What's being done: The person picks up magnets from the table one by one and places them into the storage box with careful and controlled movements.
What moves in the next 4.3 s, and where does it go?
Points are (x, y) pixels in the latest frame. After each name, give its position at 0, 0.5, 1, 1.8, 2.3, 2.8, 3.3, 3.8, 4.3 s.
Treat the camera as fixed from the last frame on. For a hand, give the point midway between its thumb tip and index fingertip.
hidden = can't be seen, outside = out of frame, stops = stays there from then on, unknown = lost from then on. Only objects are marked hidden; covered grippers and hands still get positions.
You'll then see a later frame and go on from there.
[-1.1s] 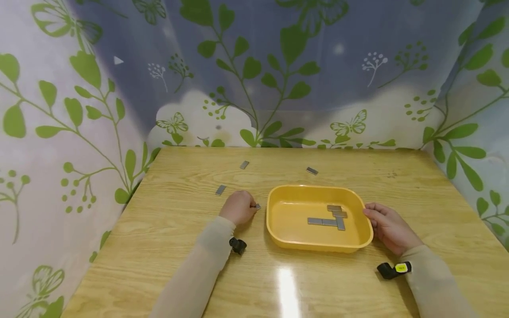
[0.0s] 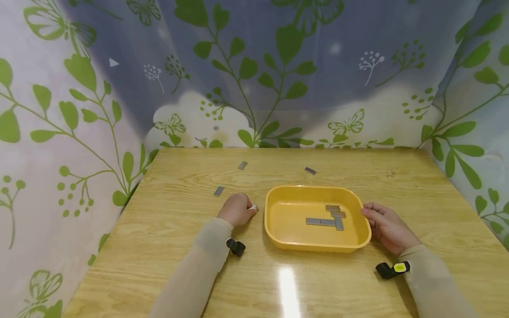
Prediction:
gray rectangular magnet: (254, 208) (255, 209) (253, 208) (249, 207) (247, 207) (249, 201) (253, 196) (269, 191) (284, 191)
left hand: (254, 207) (254, 208) (254, 205) (251, 205) (249, 205) (252, 200) (258, 195) (272, 191) (285, 192)

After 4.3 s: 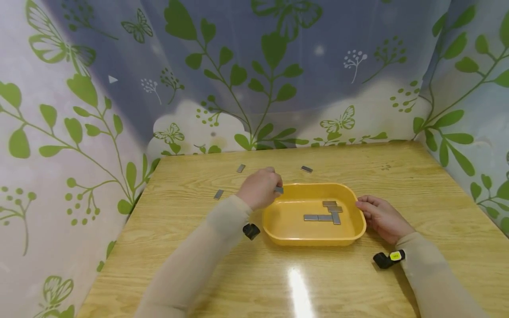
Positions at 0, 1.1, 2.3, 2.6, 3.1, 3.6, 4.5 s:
gray rectangular magnet: (278, 190) (296, 209) hidden hidden hidden hidden hidden
left hand: (279, 190) (294, 208) (295, 216) (295, 217) (297, 217) (300, 216) (304, 214)

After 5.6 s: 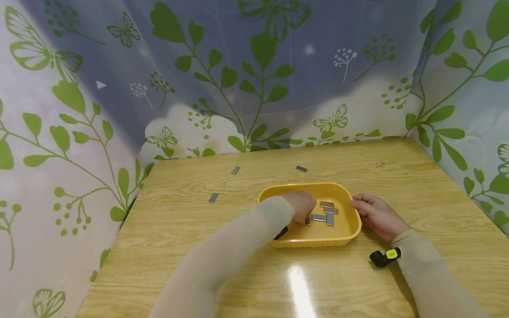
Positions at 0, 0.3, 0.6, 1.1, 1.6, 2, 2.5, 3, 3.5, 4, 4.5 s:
gray rectangular magnet: (301, 169) (301, 169) (301, 169) (301, 169) (301, 169) (301, 169) (294, 171) (287, 174) (261, 184) (248, 192) hidden
left hand: (302, 217) (304, 217) (307, 218) (311, 221) (309, 173) (299, 160) (291, 175) (279, 180) (258, 192) (250, 198) (252, 194)

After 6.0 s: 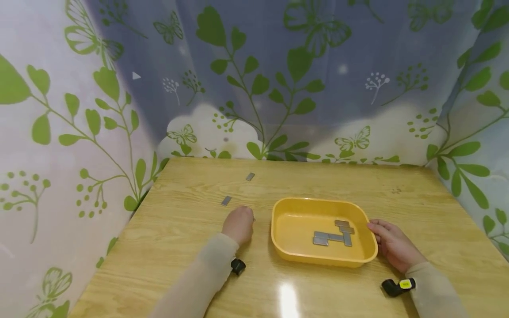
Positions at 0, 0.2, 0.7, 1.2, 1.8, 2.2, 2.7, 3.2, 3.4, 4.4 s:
gray rectangular magnet: hidden hidden (251, 220) (250, 220) (251, 221) (249, 218) (250, 222) (250, 224) (251, 223) (266, 211)
left hand: (253, 217) (252, 218) (248, 218) (248, 220) (248, 223) (250, 219) (251, 219) (253, 221) (254, 220) (267, 211)

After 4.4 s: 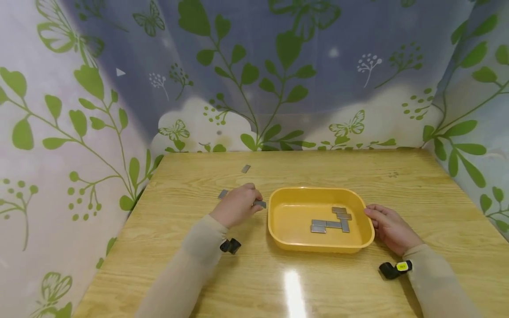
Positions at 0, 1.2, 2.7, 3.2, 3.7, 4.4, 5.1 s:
gray rectangular magnet: (261, 204) (297, 207) hidden hidden (305, 218) (286, 196) (286, 196)
cluster of joined gray magnets: (336, 223) (336, 223) (336, 223) (330, 224) (314, 199) stops
left hand: (262, 203) (295, 206) (305, 211) (302, 208) (299, 209) (298, 196) (275, 209)
right hand: (356, 208) (356, 208) (351, 199) (350, 199) (350, 199) (355, 194) (355, 203)

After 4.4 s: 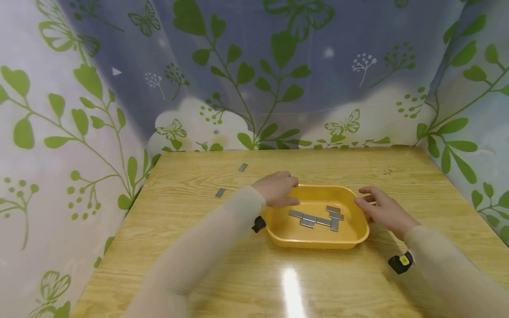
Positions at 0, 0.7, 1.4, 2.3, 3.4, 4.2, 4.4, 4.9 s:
yellow plastic storage box: (317, 217) (315, 216) (301, 196) stops
left hand: (295, 194) (273, 208) (263, 193) (261, 191) (249, 185) (221, 190) (221, 190) (225, 195)
right hand: (350, 192) (351, 201) (334, 180) stops

